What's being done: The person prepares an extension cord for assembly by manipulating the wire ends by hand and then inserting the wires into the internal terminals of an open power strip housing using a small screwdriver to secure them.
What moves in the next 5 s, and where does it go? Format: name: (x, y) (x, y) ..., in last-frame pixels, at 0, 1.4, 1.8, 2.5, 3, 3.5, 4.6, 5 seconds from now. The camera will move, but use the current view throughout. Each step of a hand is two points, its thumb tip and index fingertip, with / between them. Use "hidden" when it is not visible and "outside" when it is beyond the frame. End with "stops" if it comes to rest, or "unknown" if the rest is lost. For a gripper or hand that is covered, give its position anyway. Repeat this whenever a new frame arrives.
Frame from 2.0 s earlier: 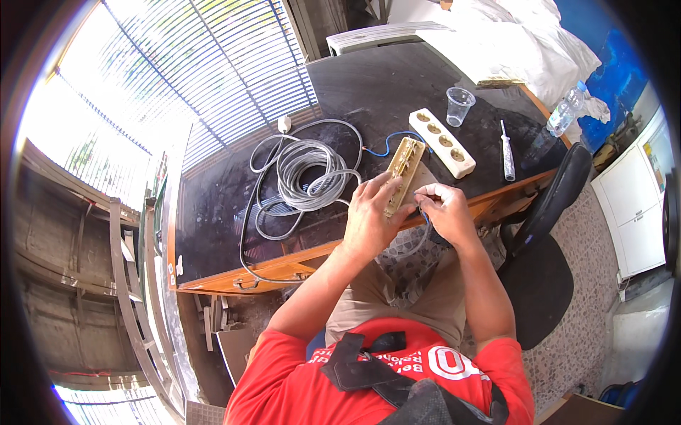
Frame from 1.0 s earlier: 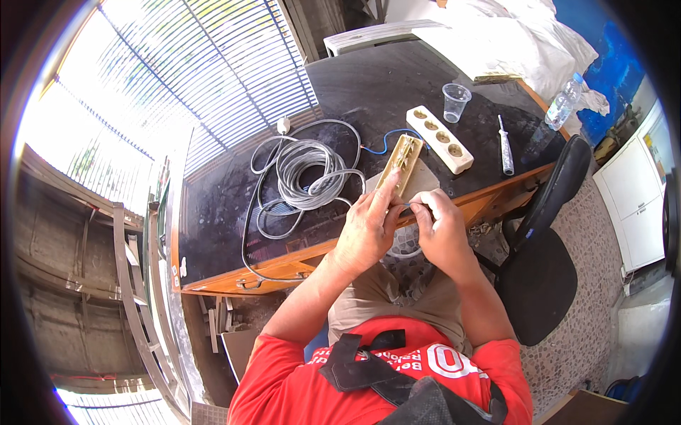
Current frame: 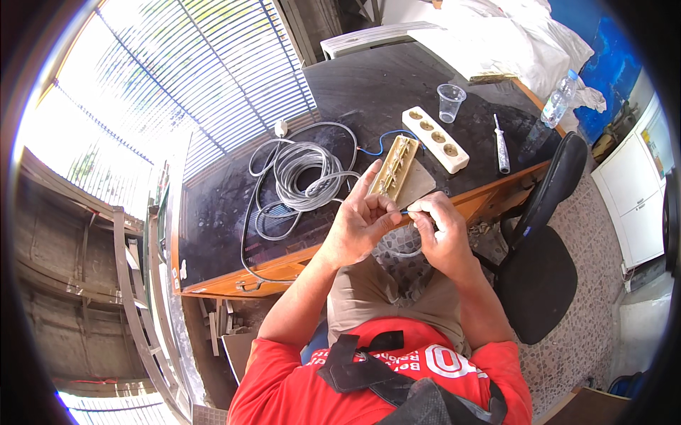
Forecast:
small white screwdriver: (500, 146) (500, 146) (500, 146) (500, 146) (500, 146) (500, 146) (525, 158) (440, 144)
left hand: (400, 217)/(373, 165) (396, 215)/(371, 163) (399, 214)/(370, 164) (395, 214)/(371, 163) (398, 214)/(375, 162) (395, 215)/(379, 163) (414, 201)/(369, 157) (404, 197)/(365, 154)
right hand: (416, 214)/(415, 206) (406, 194)/(410, 194) (402, 193)/(407, 194) (402, 189)/(404, 188) (402, 187)/(404, 188) (401, 187)/(404, 190) (535, 158)/(549, 155) (458, 129)/(468, 99)

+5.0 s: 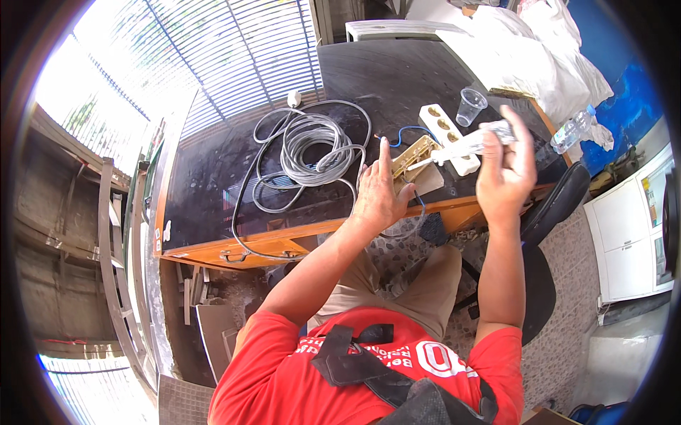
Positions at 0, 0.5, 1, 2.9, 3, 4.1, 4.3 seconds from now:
small white screwdriver: (466, 146) (434, 146) (434, 144) (417, 132) stops
right hand: (486, 135)/(500, 109) (444, 132)/(454, 106) (445, 131)/(454, 106) (421, 115)/(420, 85) (417, 118)/(415, 88) stops

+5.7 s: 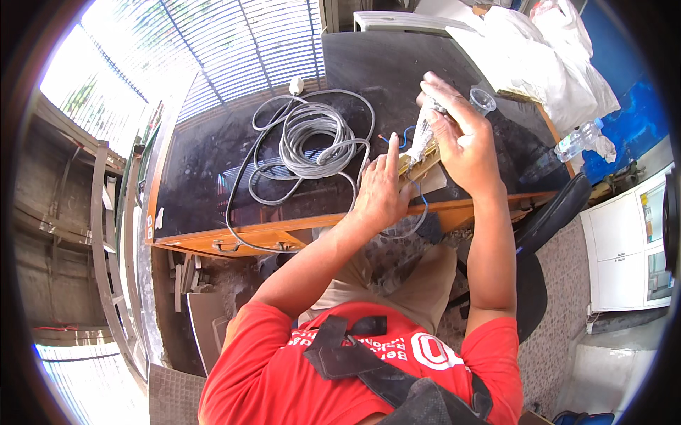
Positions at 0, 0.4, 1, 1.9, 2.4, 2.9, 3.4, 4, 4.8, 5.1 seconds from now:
open beige power strip base with brass terminals: (420, 164) (418, 166) (417, 165) (415, 166) (410, 167) (411, 166) (412, 163) (409, 159) (414, 153) (415, 150)
small white screwdriver: (424, 131) (418, 132) (424, 129) (419, 131) (410, 130) (418, 129) (538, 128) (495, 145) stops
left hand: (405, 189)/(386, 136) (404, 189)/(385, 137) (404, 189)/(385, 137) (404, 188)/(384, 136) (405, 188)/(385, 136) (407, 188)/(385, 134) (387, 194)/(387, 140) (415, 201)/(397, 147) (412, 184)/(407, 149) (422, 179)/(412, 148)
right hand: (421, 115)/(420, 87) (414, 118)/(416, 88) (419, 109)/(425, 82) (411, 119)/(416, 88) (408, 117)/(409, 86) (412, 117)/(418, 82) (553, 149)/(574, 151) (492, 159)/(498, 155) (423, 179)/(430, 172) (421, 178)/(425, 172)

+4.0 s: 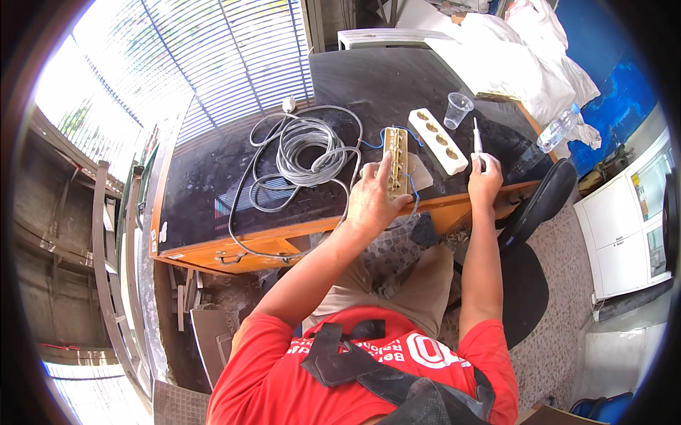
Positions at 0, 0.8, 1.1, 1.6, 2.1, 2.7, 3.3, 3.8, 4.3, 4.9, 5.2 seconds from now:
left hand: (406, 202)/(385, 153) (402, 186)/(394, 154) (410, 180)/(399, 153) (407, 175)/(388, 141) (409, 179)/(382, 140) (410, 182)/(380, 138) (407, 177)/(371, 133) (407, 180)/(379, 133) (410, 181)/(389, 135) (407, 183)/(372, 137) (404, 181)/(367, 136)
right hand: (476, 158)/(482, 153) (412, 180)/(418, 174) (410, 180)/(414, 175) (419, 181)/(420, 171) (423, 181)/(419, 169) (423, 183)/(422, 173) (421, 177)/(423, 169) (419, 176)/(421, 172) (419, 177)/(419, 177) (415, 176)/(415, 176) (424, 176)/(419, 173)

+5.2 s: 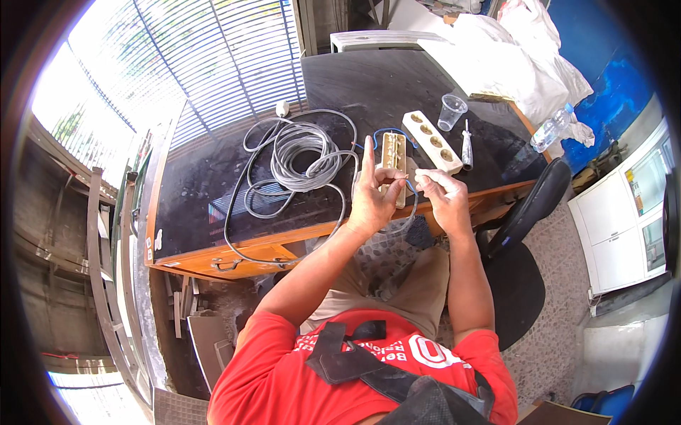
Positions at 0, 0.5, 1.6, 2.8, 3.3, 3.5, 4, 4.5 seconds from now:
open beige power strip base with brass terminals: (394, 161) (394, 161) (394, 161) (394, 161) (394, 161) (394, 161) (396, 174) (393, 176)
left hand: (400, 184)/(362, 140) (407, 189)/(380, 136) (408, 186)/(375, 136) (407, 185)/(371, 141) (404, 183)/(367, 143) (405, 181)/(366, 143) (394, 176)/(386, 160) (379, 184)/(379, 182)
right hand: (419, 178)/(415, 176) (416, 181)/(415, 182) (419, 175)/(412, 174) (412, 173)/(409, 174) (409, 171)/(406, 172) (411, 170)/(407, 171) (406, 184)/(417, 173) (391, 180)/(403, 172)

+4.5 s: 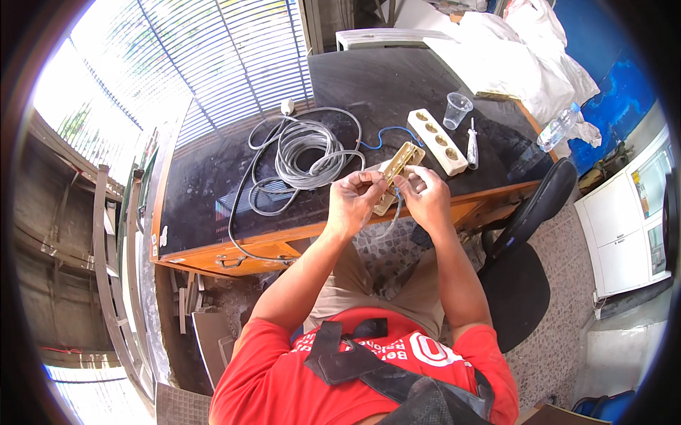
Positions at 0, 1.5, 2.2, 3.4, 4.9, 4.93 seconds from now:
open beige power strip base with brass terminals: (397, 174) (391, 171) (394, 171) (387, 163) stops
left hand: (384, 182)/(384, 180) (384, 195)/(381, 191) (386, 194)/(385, 191) (386, 189)/(384, 189) (397, 195)/(395, 192) (397, 195)/(395, 193)
right hand: (397, 179)/(408, 171) (398, 221)/(406, 207) (396, 222)/(407, 210) (398, 189)/(396, 176) (413, 199)/(406, 187) (413, 199)/(406, 187)

